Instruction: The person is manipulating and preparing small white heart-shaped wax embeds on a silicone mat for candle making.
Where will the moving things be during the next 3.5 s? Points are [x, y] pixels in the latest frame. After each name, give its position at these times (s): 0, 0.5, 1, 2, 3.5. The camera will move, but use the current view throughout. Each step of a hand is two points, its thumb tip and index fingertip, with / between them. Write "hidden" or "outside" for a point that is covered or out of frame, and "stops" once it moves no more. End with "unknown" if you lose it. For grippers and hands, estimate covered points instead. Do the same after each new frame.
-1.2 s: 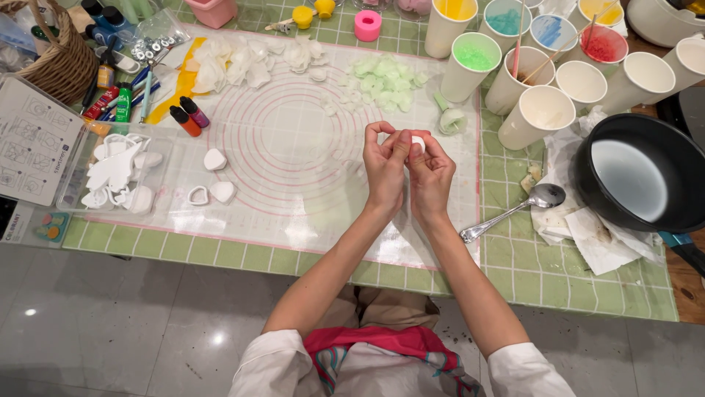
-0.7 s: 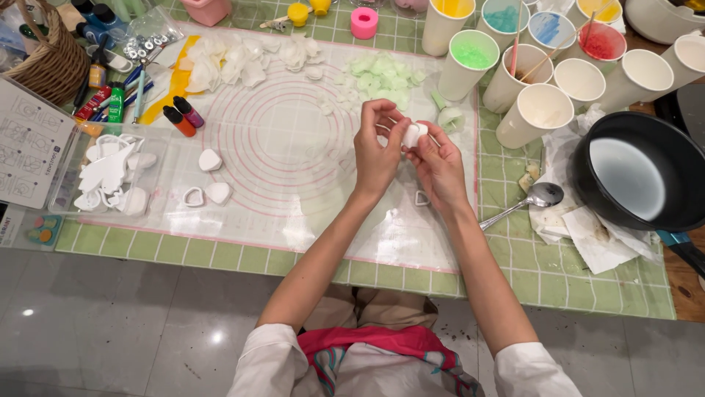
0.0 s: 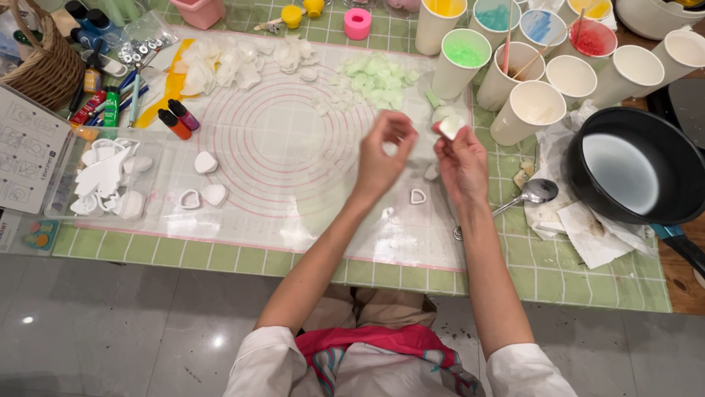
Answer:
small white petal-shaped mold: [449, 128] [417, 140] [437, 161] [439, 162] hidden
thin pale green wax petal: [451, 124] [408, 135] [405, 131] [411, 137] hidden
left hand: [421, 142]/[415, 130] [403, 133]/[391, 115] [399, 127]/[386, 108] [409, 129]/[400, 110] [404, 82]/[404, 66]
right hand: [466, 128]/[450, 124] [420, 142]/[419, 134] [413, 148]/[419, 128] [415, 147]/[417, 138] [489, 131]/[466, 128]

